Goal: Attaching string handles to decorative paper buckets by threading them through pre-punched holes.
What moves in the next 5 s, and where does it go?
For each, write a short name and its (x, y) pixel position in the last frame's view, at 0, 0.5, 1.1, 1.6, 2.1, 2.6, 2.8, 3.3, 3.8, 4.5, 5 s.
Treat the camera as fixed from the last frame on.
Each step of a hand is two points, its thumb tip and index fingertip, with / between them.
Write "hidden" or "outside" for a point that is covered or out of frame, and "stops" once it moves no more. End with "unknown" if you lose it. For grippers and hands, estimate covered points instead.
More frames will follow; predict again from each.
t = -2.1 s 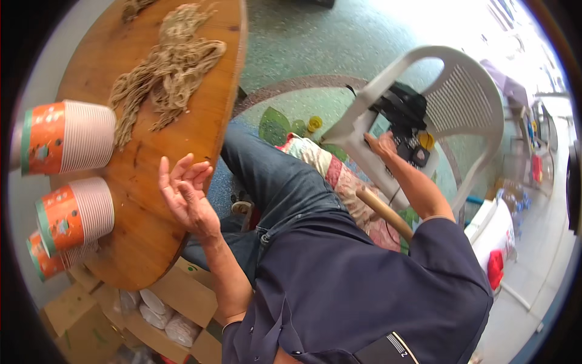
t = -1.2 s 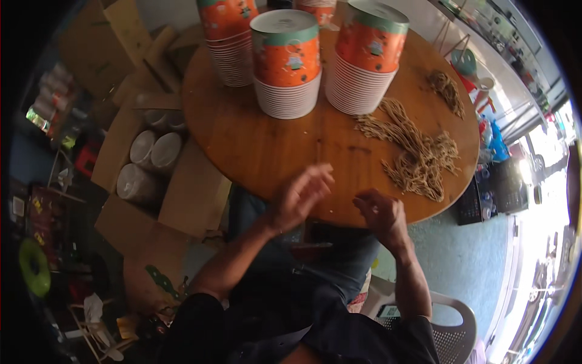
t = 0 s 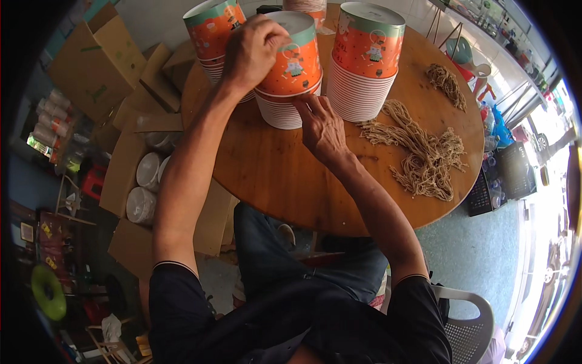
orange decorated paper bucket: (289, 56) (224, 67) (327, 163) (303, 150) (308, 150) (308, 150) (308, 150) (308, 150) (308, 150) (308, 150) (321, 153)
piece of tan twine: hidden hidden hidden hidden hidden (415, 189) (386, 207) (382, 214) (379, 217) (380, 219) (396, 212)
left hand: (292, 37)/(285, 34) (118, 93)/(136, 53) (263, 152)/(259, 133) (313, 191)/(313, 179) (314, 210)/(315, 201) (349, 238)/(352, 227) (356, 233)/(357, 227) (343, 235)/(346, 227) (327, 236)/(326, 220) (322, 227)/(322, 212) (330, 177)/(336, 157)
right hand: (311, 118)/(298, 100) (333, 111)/(327, 96) (376, 171)/(376, 157) (371, 198)/(371, 192) (426, 190)/(428, 177) (404, 209)/(406, 207) (362, 237)/(365, 233) (361, 233)/(348, 235) (364, 231)/(351, 232) (334, 241)/(338, 237) (347, 208)/(347, 206)

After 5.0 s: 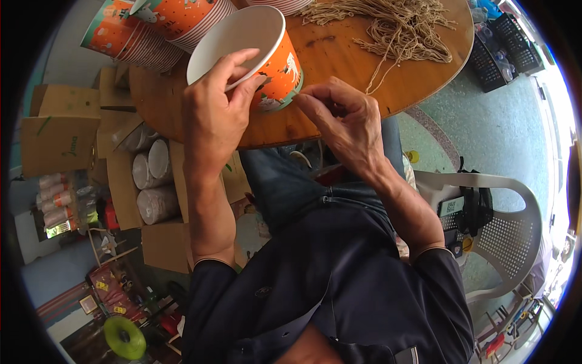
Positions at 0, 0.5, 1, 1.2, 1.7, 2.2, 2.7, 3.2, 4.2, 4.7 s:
orange decorated paper bucket: (249, 58) (250, 63) (249, 63) (251, 63) (250, 63) (250, 62) (270, 59) stops
piece of tan twine: (373, 84) (370, 87) (370, 88) (370, 87) (371, 86) (371, 86) (310, 90) (322, 91) (325, 53) (327, 46)
left hand: (261, 75)/(256, 51) (274, 97)/(270, 68) (275, 96)/(271, 68) (279, 97)/(274, 68) (274, 80)/(282, 73) (282, 76)/(280, 78) (234, 56)/(244, 62) (314, 67)/(310, 72) (308, 67)/(309, 75) (310, 64)/(309, 72)
right hand: (301, 101)/(303, 99) (292, 97)/(292, 95) (291, 97)/(293, 94) (291, 95)/(292, 94) (290, 93)/(292, 92) (290, 94)/(292, 93) (303, 97)/(307, 75) (330, 96)/(340, 87) (347, 61)/(334, 50) (334, 83)/(326, 62)

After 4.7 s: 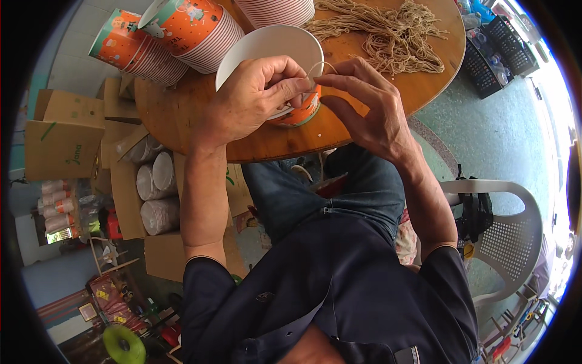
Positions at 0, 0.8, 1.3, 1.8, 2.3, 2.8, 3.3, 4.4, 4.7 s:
piece of tan twine: (324, 64) (312, 104) (318, 100) (317, 97) (316, 103) (314, 99) (319, 101) (329, 95) (323, 97)
left hand: (308, 81)/(308, 89) (296, 81)/(297, 70) (318, 101)/(318, 90) (312, 93)/(315, 93) (307, 95)/(305, 94) (306, 95)/(303, 98) (313, 91)/(310, 69) (309, 96)/(309, 82) (313, 104)/(312, 95)
right hand: (331, 99)/(323, 79) (322, 111)/(326, 103) (324, 105)/(321, 99) (314, 103)/(311, 97) (319, 108)/(318, 106) (319, 104)/(318, 99) (325, 107)/(329, 98) (342, 94)/(340, 95) (333, 99)/(332, 95)

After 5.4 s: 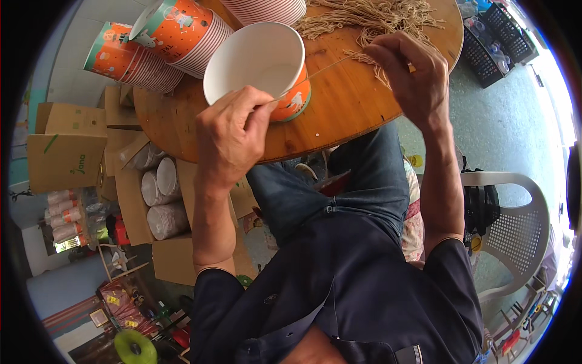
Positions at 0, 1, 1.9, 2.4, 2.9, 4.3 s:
orange decorated paper bucket: (257, 71) (246, 55) (244, 59) (260, 70) (253, 77) (253, 77)
piece of tan twine: (329, 66) (316, 57) (319, 26) (280, 31) (310, 70) (317, 66)
left hand: (272, 100)/(266, 100) (287, 64)/(268, 39) (242, 90)/(249, 83) (319, 88)/(303, 83) (294, 124)/(287, 81) (280, 129)/(271, 95)
right hand: (370, 50)/(375, 42) (482, 57)/(456, 6) (498, 52)/(495, 28) (456, 98)/(437, 88) (316, 119)/(316, 111) (303, 134)/(299, 125)

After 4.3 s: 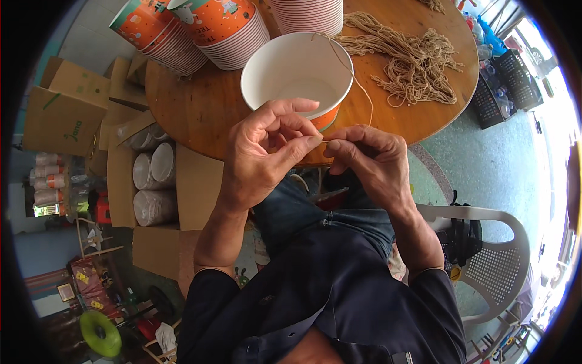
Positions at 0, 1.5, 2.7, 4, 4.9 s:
orange decorated paper bucket: (297, 82) (294, 103) (300, 123) (301, 117) (303, 115)
piece of tan twine: (360, 87) (309, 116) (310, 115) (328, 105) (324, 119)
left hand: (314, 137)/(313, 103) (282, 94)/(286, 84) (286, 111)/(286, 93) (291, 106)/(285, 107) (311, 133)/(299, 126)
right hand: (333, 146)/(328, 137) (321, 123)/(322, 116) (325, 119)/(323, 109) (336, 113)/(334, 108) (336, 128)/(341, 124)

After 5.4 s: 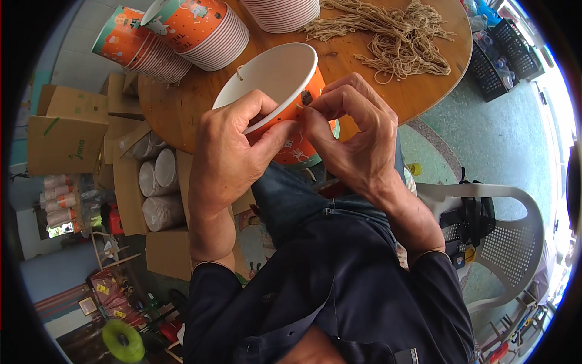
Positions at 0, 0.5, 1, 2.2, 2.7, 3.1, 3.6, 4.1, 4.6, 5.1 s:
orange decorated paper bucket: (276, 106) (276, 107) (278, 108) (260, 115) (256, 105) (248, 120) (227, 105) stops
piece of tan twine: (303, 107) (306, 110) (312, 116) (313, 130) (262, 50) (272, 95) (264, 82) (288, 101) (283, 87) (257, 68)
left hand: (292, 124)/(278, 116) (298, 129)/(286, 113) (286, 106)/(305, 91) (281, 116)/(282, 119) (279, 133)/(283, 130) (265, 125)/(265, 120) (260, 104)/(262, 110) (281, 97)/(275, 98) (287, 108)/(288, 109) (295, 97)/(296, 102)
right hand: (315, 115)/(321, 111) (318, 119)/(322, 114) (322, 120)/(327, 116) (323, 151)/(323, 143) (299, 56)/(285, 42) (321, 145)/(300, 133) (306, 108)/(298, 103) (314, 95)/(297, 93) (307, 78)/(284, 85) (310, 105)/(303, 91)

